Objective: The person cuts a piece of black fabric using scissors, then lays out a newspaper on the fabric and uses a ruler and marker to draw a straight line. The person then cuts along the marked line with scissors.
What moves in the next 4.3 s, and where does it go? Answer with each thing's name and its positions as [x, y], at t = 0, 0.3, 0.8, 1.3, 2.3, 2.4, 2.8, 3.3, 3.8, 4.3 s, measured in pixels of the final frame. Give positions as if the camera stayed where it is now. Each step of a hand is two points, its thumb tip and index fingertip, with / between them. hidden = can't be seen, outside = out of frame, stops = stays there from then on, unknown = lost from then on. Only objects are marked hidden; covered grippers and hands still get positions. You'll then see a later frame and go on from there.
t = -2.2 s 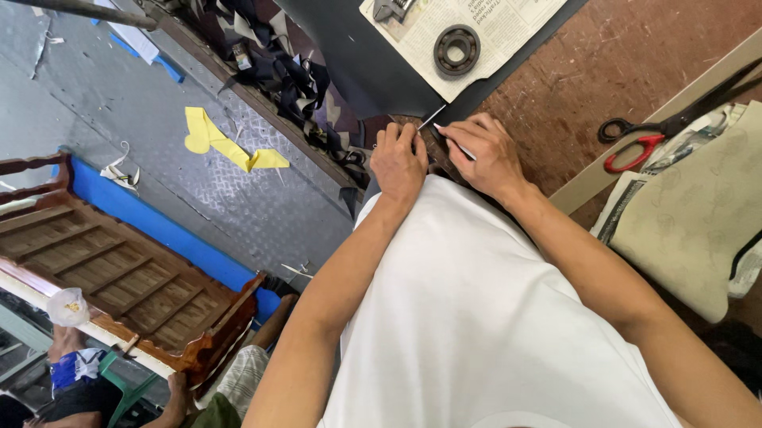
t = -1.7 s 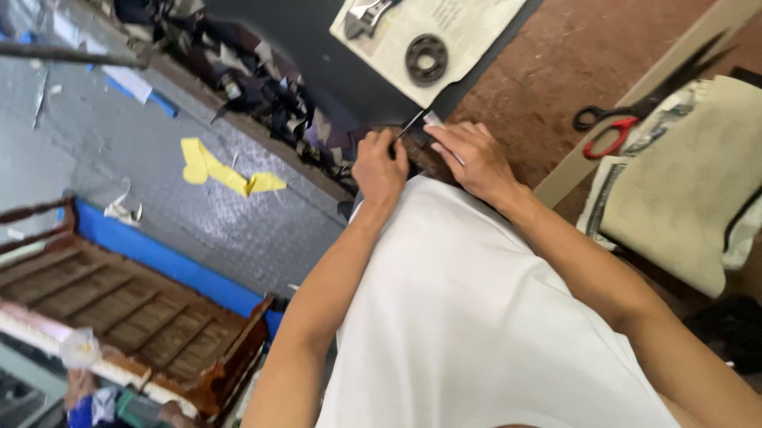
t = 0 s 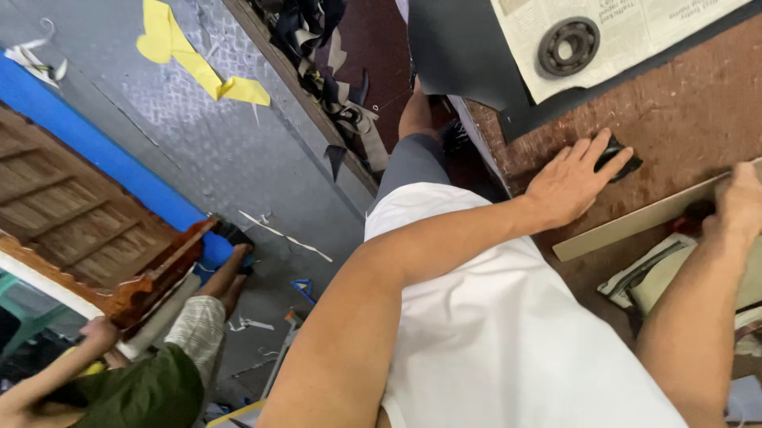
long tan ruler: [679, 204] [706, 230] outside [453, 34] [460, 45] stops
black tape measure: [617, 160] [625, 183] stops
left hand: [584, 190]/[628, 148] [604, 192]/[631, 153] [667, 46]/[672, 29] outside [427, 12]/outside stops
right hand: [727, 186]/[757, 196] [739, 205]/[758, 210] [672, 194]/[713, 167] [511, 202]/[549, 166] [508, 207]/[538, 175] stops

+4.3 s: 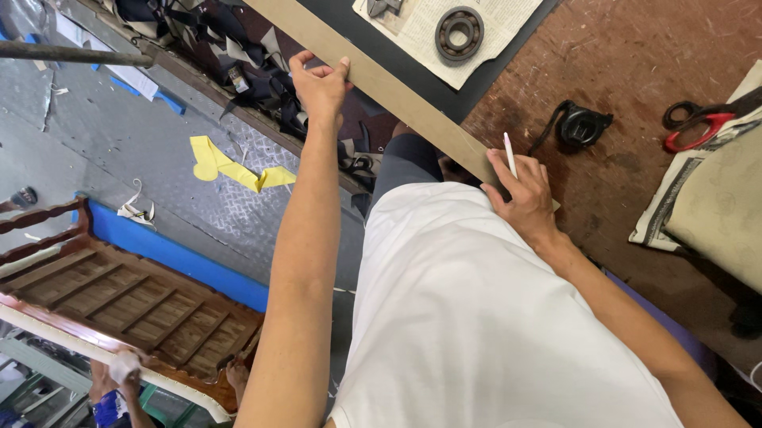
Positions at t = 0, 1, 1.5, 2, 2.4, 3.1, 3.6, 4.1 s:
long tan ruler: [364, 73] [364, 74] [362, 72] [361, 68] [356, 65] [352, 47] [374, 67] [384, 70]
white marking pencil: [510, 156] [511, 157] [518, 147] [389, 58] [353, 32] [316, 1] [380, 40] [376, 35]
left hand: [347, 61]/[316, 53] [347, 66]/[298, 28] [350, 67]/[301, 29] [363, 72]/[312, 34] [366, 74]/[315, 39] [361, 66]/[330, 38] [391, 73]/[325, 32] [417, 94]/[362, 41]
right hand: [485, 190]/[491, 150] [485, 190]/[491, 151] [492, 178]/[498, 142] [407, 72]/[400, 49] [378, 46]/[354, 28] [338, 12]/outside [409, 54]/[386, 33] [408, 49]/[382, 32]

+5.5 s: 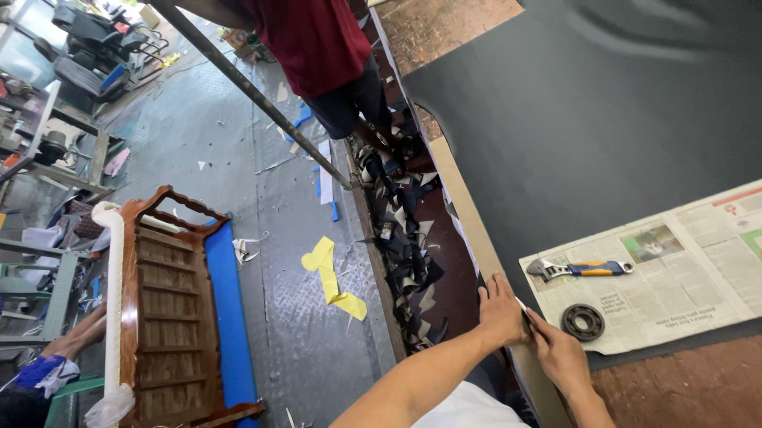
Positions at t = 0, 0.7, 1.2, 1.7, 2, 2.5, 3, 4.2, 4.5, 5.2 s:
long tan ruler: [493, 276] [491, 272] [494, 273] [492, 272] [492, 271] [490, 268] [491, 264] [480, 228] [479, 223] [466, 199]
white marking pencil: [525, 309] [564, 390] [573, 389] [575, 397] [581, 402] [570, 393] [565, 387] [519, 263] [517, 254] [474, 176]
left hand: [526, 341]/[501, 281] [528, 342]/[500, 283] [527, 341]/[501, 285] [507, 295]/[504, 278] [511, 295]/[494, 254] [509, 298]/[490, 248] [501, 272]/[495, 254] [500, 269]/[473, 208] [499, 265]/[474, 209] [489, 250]/[474, 216]
right hand: [535, 334]/[531, 314] [559, 386]/[555, 366] [561, 381]/[557, 363] [565, 386]/[562, 369] [573, 393]/[568, 376] [572, 391]/[568, 372] [574, 399]/[570, 383] [529, 279]/[526, 260] [523, 266]/[517, 249] [478, 186]/[479, 178]

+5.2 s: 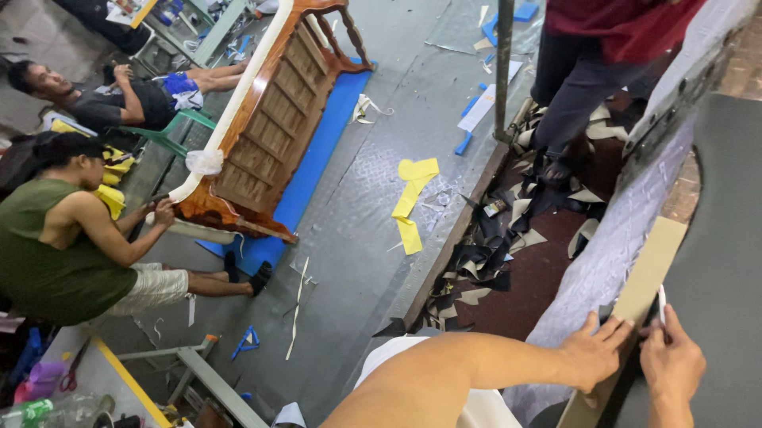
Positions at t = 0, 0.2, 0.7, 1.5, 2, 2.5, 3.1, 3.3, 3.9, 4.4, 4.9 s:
long tan ruler: [624, 323] [618, 330] [610, 353] outside outside outside outside outside outside outside outside
white marking pencil: [662, 307] [647, 335] outside outside outside outside outside outside outside outside outside
left hand: [589, 395]/[611, 347] [591, 389]/[625, 334] [589, 400]/[624, 333] [452, 387]/[446, 368] [451, 388]/[448, 374] [487, 398]/[486, 386] [537, 354]/[540, 344] [544, 306]/[552, 298] [639, 293]/[675, 292] outside outside
right hand: [656, 323]/[666, 313] [642, 354]/[653, 339] outside outside outside outside outside outside outside outside outside

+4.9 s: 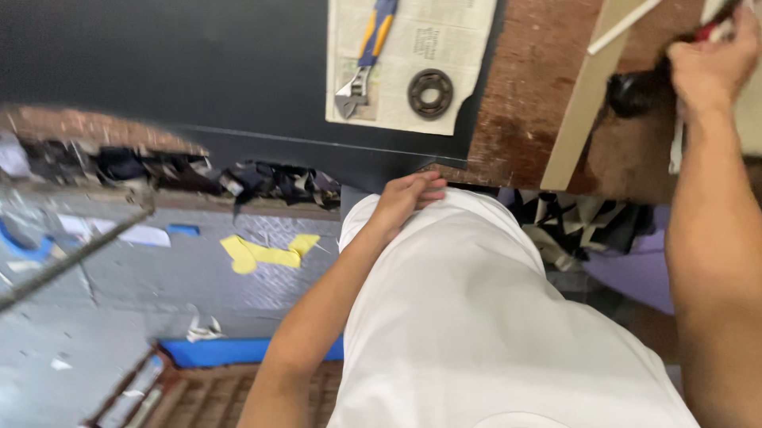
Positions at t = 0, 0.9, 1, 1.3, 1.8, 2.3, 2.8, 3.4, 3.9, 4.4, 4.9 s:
scissors with red and black handles: [718, 24] [536, 151] [532, 171] [538, 170] [519, 179] [516, 183] [511, 184] [511, 183] [512, 181] [504, 179] [504, 177]
black fabric sheet: [190, 65] [190, 65] [234, 147] [267, 174] [287, 178] [299, 174] [307, 167] [315, 160] [318, 154] [320, 150] [323, 145]
left hand: [424, 177]/[437, 174] [453, 157]/[465, 167] [455, 158]/[467, 167] [462, 164]/[470, 168] [463, 168]/[469, 174] stops
right hand: [689, 47]/outside [552, 198]/[543, 177] [558, 212]/[550, 194] [582, 207]/[567, 185] [564, 209]/[549, 189] [555, 215]/[543, 195] [551, 217]/[540, 193] [550, 215]/[539, 188] [550, 213]/[544, 192] [539, 211]/[535, 191] [538, 207]/[534, 189]

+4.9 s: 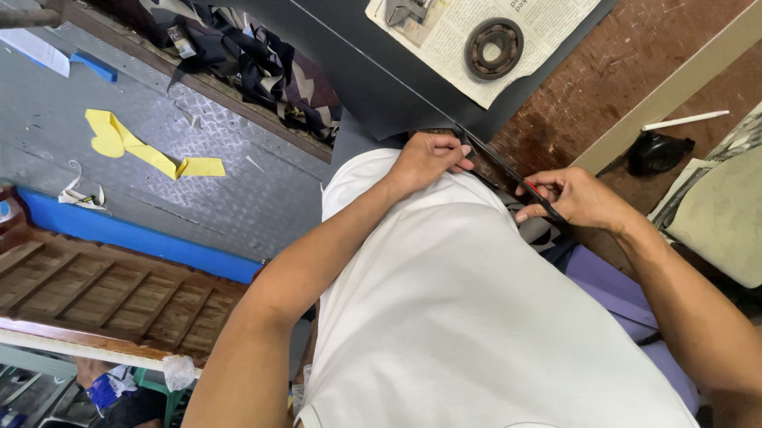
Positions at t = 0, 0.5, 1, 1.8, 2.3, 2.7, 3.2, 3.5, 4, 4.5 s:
scissors with red and black handles: [512, 175] [510, 171] [510, 170] [505, 160] [497, 153] [489, 149] [478, 141] [468, 133] [460, 125] [447, 115]
black fabric sheet: [343, 38] [342, 38] [344, 35] [346, 35] [346, 34] [346, 33] [345, 29] [345, 25] [344, 22] [341, 17]
left hand: [468, 147]/[469, 157] [470, 148]/[472, 156] [467, 150]/[455, 164] [431, 116]/[429, 140] stops
right hand: [520, 218]/[522, 199] [519, 214]/[519, 195] [520, 212]/[521, 194] [511, 206]/[513, 184] [503, 198]/[504, 177] [494, 194]/[497, 173] [484, 186]/[488, 166] [475, 180]/[479, 160] [465, 171]/[470, 151] [451, 162]/[458, 142]

